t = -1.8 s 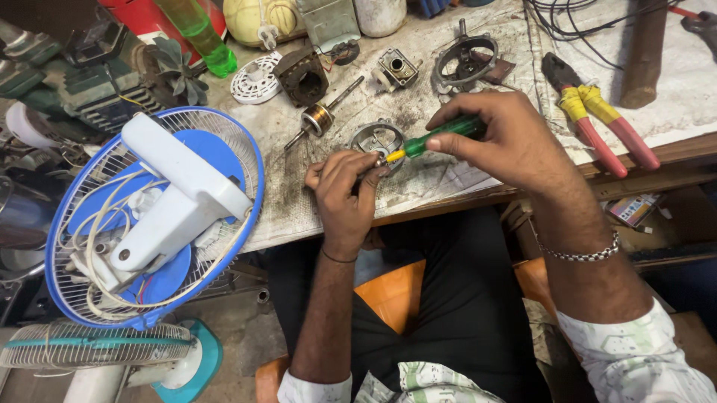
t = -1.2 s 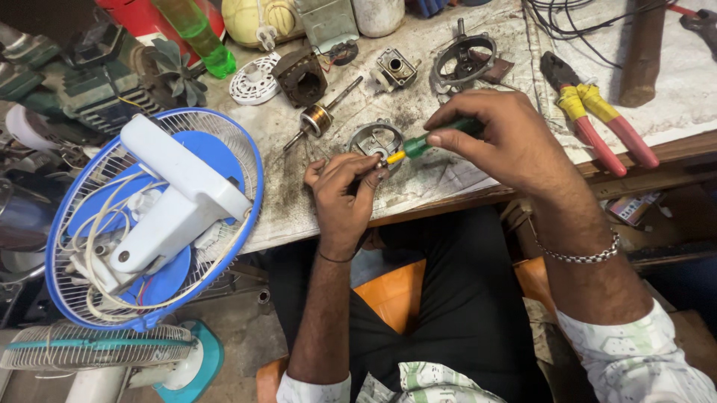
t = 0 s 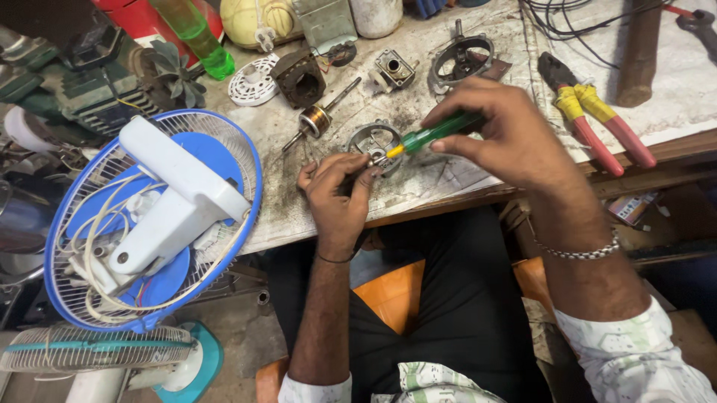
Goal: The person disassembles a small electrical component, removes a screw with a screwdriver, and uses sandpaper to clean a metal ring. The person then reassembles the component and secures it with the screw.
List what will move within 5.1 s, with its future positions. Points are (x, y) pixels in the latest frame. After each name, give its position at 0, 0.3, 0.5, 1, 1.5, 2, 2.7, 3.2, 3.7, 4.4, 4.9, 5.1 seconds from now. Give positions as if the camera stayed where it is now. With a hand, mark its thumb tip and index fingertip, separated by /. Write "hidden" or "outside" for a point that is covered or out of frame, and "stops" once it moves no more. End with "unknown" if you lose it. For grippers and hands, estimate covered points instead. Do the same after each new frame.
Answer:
green-handled screwdriver: (421, 139) (450, 116) (472, 91) (434, 128) (424, 146) stops
small metal ring bushing: (371, 162) (353, 156) (352, 156) (355, 154) (364, 158) (365, 163) (357, 166) (376, 163) (357, 166) (345, 162) stops
brown sandpaper piece: (490, 66) (490, 66) (490, 66) (490, 66) (490, 66) (483, 80) (520, 105) (379, 242) (330, 238) (309, 237) (317, 220) (338, 233)
dark round motor end cover: (462, 60) (462, 60) (462, 60) (462, 60) (462, 60) (458, 65) (454, 85) stops
left hand: (373, 171)/(366, 162) (362, 164)/(348, 151) (359, 165)/(345, 151) (361, 163)/(348, 149) (367, 166)/(364, 149) (367, 167)/(363, 151) (353, 169)/(348, 157) (377, 168)/(370, 148) (361, 166)/(352, 155) (342, 163)/(335, 150) (349, 166)/(340, 155) (344, 166)/(338, 143)
right hand: (430, 150)/(427, 125) (466, 124)/(463, 96) (487, 98)/(491, 73) (441, 147)/(459, 130) (511, 89)/(517, 75) (480, 102)/(479, 86) (504, 88)/(508, 74) (400, 161)/(400, 97) (378, 174)/(362, 135) (393, 145)/(385, 100) (366, 173)/(353, 137) (395, 157)/(387, 118)

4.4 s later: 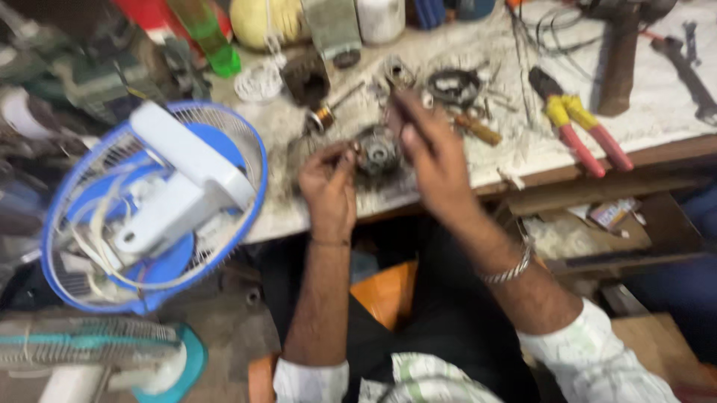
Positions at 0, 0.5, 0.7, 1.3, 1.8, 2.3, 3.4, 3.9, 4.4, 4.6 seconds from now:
small metal ring bushing: (355, 148) (358, 149) (357, 146) (367, 151) (370, 152) (364, 156) (373, 155) (373, 152) hidden hidden
brown sandpaper piece: (395, 118) (368, 147) (401, 129) (380, 147) (376, 151) (367, 149) (384, 144) (397, 123) (359, 136) (355, 133)
left hand: (353, 148)/(347, 136) (359, 152)/(351, 141) (354, 151)/(349, 130) (367, 158)/(362, 142) (368, 156)/(365, 144) (366, 157)/(361, 144) (376, 155)/(372, 140) (365, 154)/(364, 137) (364, 155)/(360, 143) (363, 156)/(359, 143)
right hand: (405, 128)/(399, 86) (376, 156)/(366, 122) (405, 140)/(400, 104) (383, 157)/(375, 125) (386, 147)/(382, 114) (378, 150)/(383, 114) (389, 136)/(397, 106) (412, 149)/(404, 123) (387, 160)/(373, 139) (388, 164)/(372, 141)

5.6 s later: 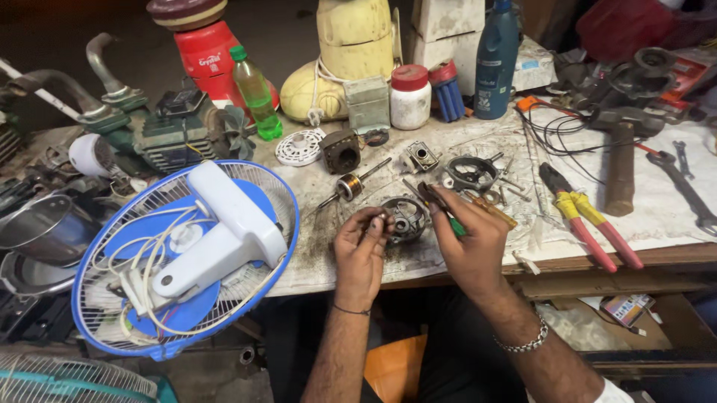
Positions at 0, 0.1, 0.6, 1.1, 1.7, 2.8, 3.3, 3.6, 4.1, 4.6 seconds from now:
small metal ring bushing: (383, 217) (381, 216) hidden hidden hidden hidden hidden (383, 212) (360, 218) (374, 216)
brown sandpaper piece: (429, 196) (425, 198) (387, 223) (381, 233) (383, 230) (382, 231) (385, 231) (411, 210) (545, 144) (534, 177)
left hand: (379, 222)/(380, 211) (377, 222)/(376, 211) (379, 228)/(375, 215) (381, 226)/(377, 211) (381, 227)/(378, 211) (381, 224)/(378, 209) (382, 223)/(380, 209) (382, 213)/(380, 203) (368, 228)/(361, 193) (369, 223)/(372, 187)
right hand: (435, 210)/(436, 186) (430, 211)/(431, 188) (394, 236)/(389, 219) (397, 242)/(390, 217) (400, 239)/(393, 216) (397, 244)/(390, 221) (399, 241)/(391, 218) (420, 225)/(416, 201) (546, 157)/(552, 139) (547, 175)/(548, 155)

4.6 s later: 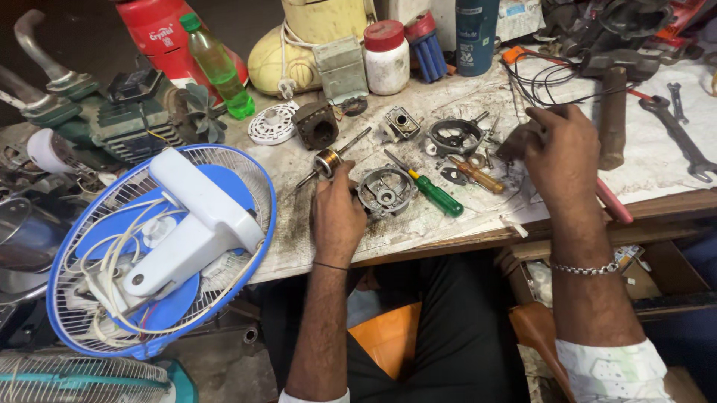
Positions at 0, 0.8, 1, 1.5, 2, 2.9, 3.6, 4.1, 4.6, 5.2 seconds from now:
small metal ring bushing: (354, 195) (377, 190) (400, 192) (398, 193) (383, 194) (379, 193) (377, 185) (384, 190) stops
left hand: (350, 202)/(350, 164) (374, 191)/(379, 177) (393, 201)/(398, 178) (397, 200)/(398, 183) (381, 194)/(385, 182) (376, 199)/(381, 180) (370, 196)/(373, 179) (384, 199)/(375, 176) (386, 201)/(381, 182) (385, 198)/(383, 179)
right hand: (531, 137)/(531, 115) (501, 171)/(501, 156) (529, 166)/(536, 151) (535, 294)/(530, 289) (514, 231)/(525, 248) (535, 230)/(531, 219) (393, 189)/(384, 172) (389, 201)/(384, 179) (393, 201)/(387, 174) (399, 191)/(392, 174)

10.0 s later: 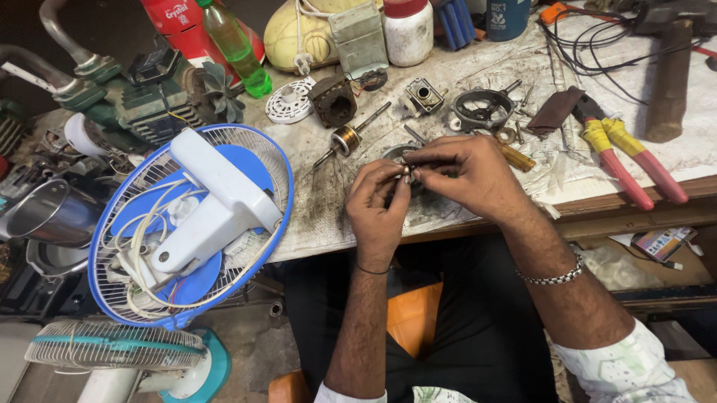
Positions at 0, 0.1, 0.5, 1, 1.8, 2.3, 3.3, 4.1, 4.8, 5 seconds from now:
left hand: (405, 182)/(400, 169) (406, 183)/(402, 169) (405, 183)/(387, 159) (405, 185)/(383, 160) (406, 186)/(383, 158) (405, 185)/(383, 158) (409, 183)/(402, 164) stops

